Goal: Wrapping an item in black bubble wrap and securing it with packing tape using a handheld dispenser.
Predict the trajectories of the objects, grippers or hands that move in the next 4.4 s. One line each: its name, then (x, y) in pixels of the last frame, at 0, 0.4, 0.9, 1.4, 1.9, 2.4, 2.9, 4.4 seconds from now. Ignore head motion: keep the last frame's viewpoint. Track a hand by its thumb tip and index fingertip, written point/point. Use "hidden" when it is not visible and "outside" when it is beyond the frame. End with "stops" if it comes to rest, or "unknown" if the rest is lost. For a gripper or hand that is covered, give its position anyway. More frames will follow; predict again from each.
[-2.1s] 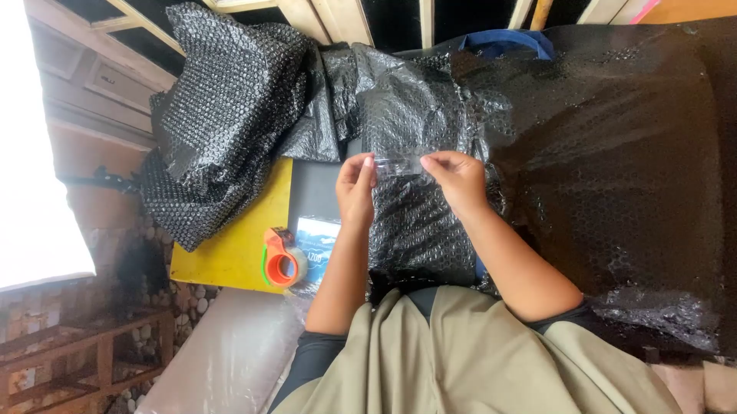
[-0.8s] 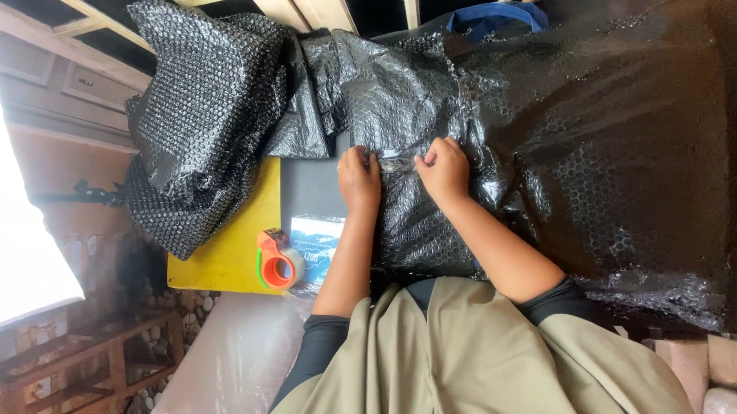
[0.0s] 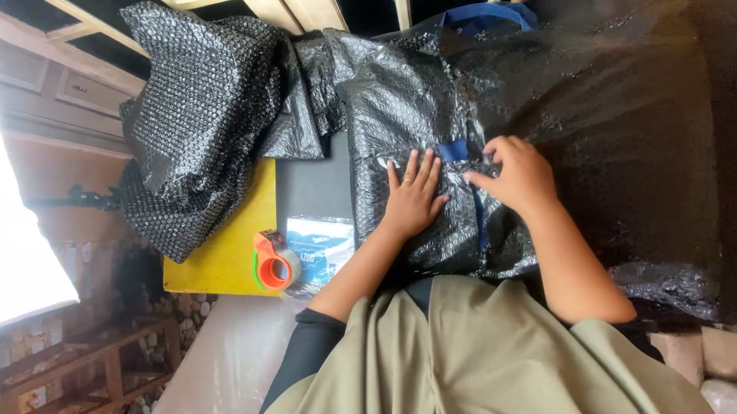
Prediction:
orange tape dispenser: (275, 266) (275, 266) (275, 266) (275, 266) (275, 266) (275, 266) (286, 259) (408, 275)
black bubble-wrapped package with blue handle: (524, 161) (530, 171) (527, 179) (523, 181) (528, 185) (532, 184) (537, 199) (537, 199)
left hand: (446, 197)/(438, 160) (451, 208)/(442, 167) (421, 188)/(411, 152) (456, 273)/(428, 238) (455, 301)/(450, 283) (439, 291)/(444, 279) (317, 283)/(271, 249) (438, 335)/(377, 256)
right hand: (473, 181)/(490, 155) (468, 171)/(473, 160) (440, 165)/(431, 162) (424, 206)/(421, 164) (425, 201)/(423, 159) (430, 201)/(424, 171) (428, 208)/(426, 168) (425, 265)/(432, 252)

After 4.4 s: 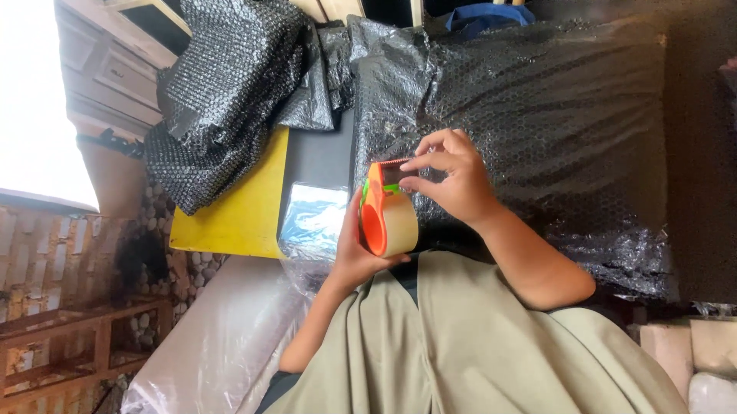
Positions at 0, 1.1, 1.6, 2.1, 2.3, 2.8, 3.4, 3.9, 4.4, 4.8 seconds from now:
orange tape dispenser: (388, 212) (403, 216) (414, 216) (417, 231) (415, 237) (404, 241) (390, 246) (387, 242) (288, 210) (296, 225)
clear tape strip: hidden hidden (471, 202) (465, 181) (455, 192) (442, 197) (429, 202) (423, 205) (468, 137) (477, 73)
left hand: (411, 262)/(360, 187) (413, 256)/(386, 247) (418, 255)/(393, 247) (405, 269)/(387, 260) (400, 275)/(383, 265) (395, 281)/(380, 269) (386, 283)/(368, 274) (384, 282)/(371, 269) (317, 224)/(297, 232) (345, 209)/(324, 192)
right hand: (399, 181)/(405, 168) (433, 192)/(445, 193) (483, 185)/(502, 189) (474, 156)/(486, 162) (458, 175)/(467, 181) (432, 199)/(443, 206) (423, 187)/(437, 191) (423, 198)/(433, 200) (475, 144)/(479, 133) (455, 144)/(473, 94)

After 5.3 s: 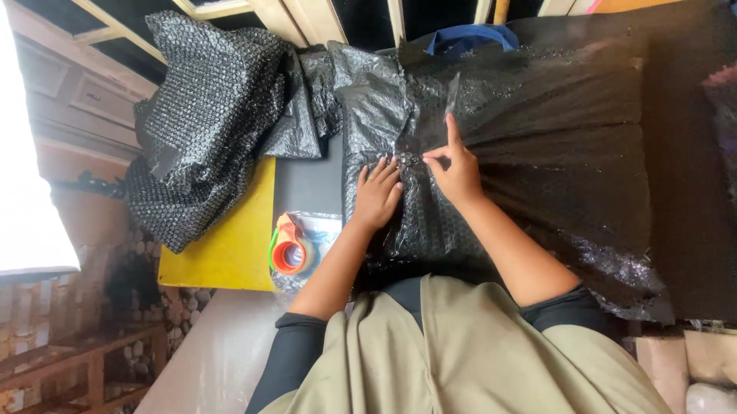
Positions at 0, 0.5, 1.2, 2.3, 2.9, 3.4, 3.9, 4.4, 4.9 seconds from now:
black bubble-wrapped package with blue handle: (497, 167) (492, 171) (489, 166) (485, 157) (485, 157) (485, 157) (489, 163) (482, 149) (481, 165)
clear tape strip: (453, 93) (427, 105) (406, 111) (367, 145) (375, 149) (395, 128) stops
left hand: (401, 184)/(400, 169) (400, 169)/(396, 177) (415, 189)/(410, 165) (411, 187)/(407, 162) (412, 187)/(408, 165) (413, 191)/(410, 160) (359, 260)/(337, 224) (366, 217)/(343, 193) (314, 249)/(287, 235)
right hand: (426, 159)/(449, 115) (421, 167)/(428, 123) (415, 169)/(414, 124) (384, 142)/(379, 140) (397, 152)/(379, 146) (396, 126)/(390, 95) (623, 242)/(665, 207) (599, 199)/(636, 174) (480, 258)/(471, 253)

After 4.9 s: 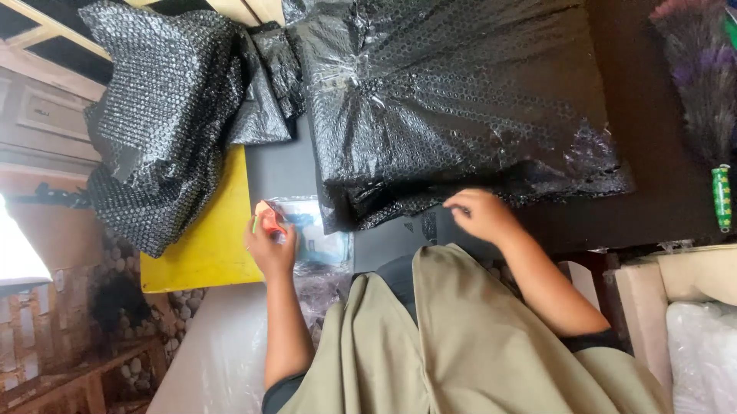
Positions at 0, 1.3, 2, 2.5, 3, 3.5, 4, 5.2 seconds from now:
orange tape dispenser: (269, 224) (417, 259) (464, 252) (451, 256) (446, 265) (438, 282) (440, 287) (506, 283)
clear tape strip: hidden hidden hidden hidden (505, 271) (520, 274) (513, 270) (633, 258)
left hand: (294, 228)/(263, 217) (413, 311)/(408, 221) (478, 294)/(462, 290) (463, 293)/(443, 297) (455, 320)/(436, 303) (430, 320)/(426, 305) (435, 320)/(421, 314) (542, 323)/(514, 324)
right hand: (458, 212)/(449, 208) (442, 237)/(453, 211) (520, 242)/(525, 243) (502, 251)/(514, 249) (508, 273)/(521, 275) (544, 257)/(556, 264) (526, 256)/(537, 263) (630, 246)/(632, 238)

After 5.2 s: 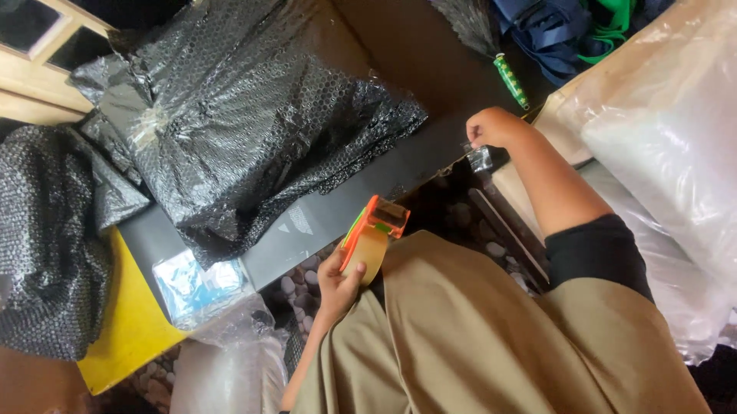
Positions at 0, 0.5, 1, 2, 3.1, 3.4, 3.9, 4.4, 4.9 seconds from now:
orange tape dispenser: (372, 238) (351, 241) (312, 247) (297, 257) (333, 259) (324, 263) (302, 262) (329, 244) (335, 236)
clear tape strip: hidden hidden hidden hidden (380, 207) (367, 220) (361, 232) (450, 179) (465, 161)
left hand: (369, 259)/(358, 272) (348, 264)/(342, 271) (322, 271)/(303, 282) (304, 290)/(287, 283) (324, 291)/(314, 294) (316, 290)/(304, 292) (303, 295)/(290, 292) (320, 273)/(317, 269) (332, 262)/(325, 269)
right hand: (473, 149)/(471, 142) (474, 140)/(479, 114) (332, 225)/(337, 216) (335, 240)/(342, 239) (386, 188)/(397, 190) (357, 215)/(369, 220) (365, 235)/(369, 234) (454, 170)/(456, 165) (464, 153)/(461, 147)

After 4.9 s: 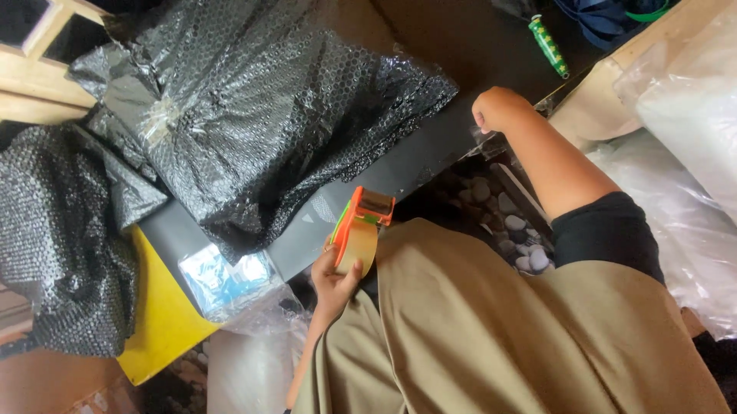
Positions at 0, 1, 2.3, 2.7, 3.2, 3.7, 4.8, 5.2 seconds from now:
orange tape dispenser: (360, 231) (324, 239) (371, 253) (382, 251) (380, 238) (353, 242) (313, 254) (325, 257)
clear tape strip: hidden hidden (410, 206) (422, 215) (455, 185) (455, 158) (420, 184) (420, 184)
left hand: (360, 259)/(352, 266) (340, 274)/(321, 274) (366, 278)/(350, 282) (384, 276)/(368, 279) (379, 268)/(361, 270) (354, 268)/(340, 276) (320, 275)/(309, 281) (332, 283)/(314, 279)
right hand: (487, 132)/(483, 126) (349, 215)/(350, 212) (417, 187)/(431, 194) (412, 204)/(426, 211) (455, 182)/(458, 175) (457, 151)/(460, 132) (327, 247)/(335, 240) (361, 240)/(371, 237)

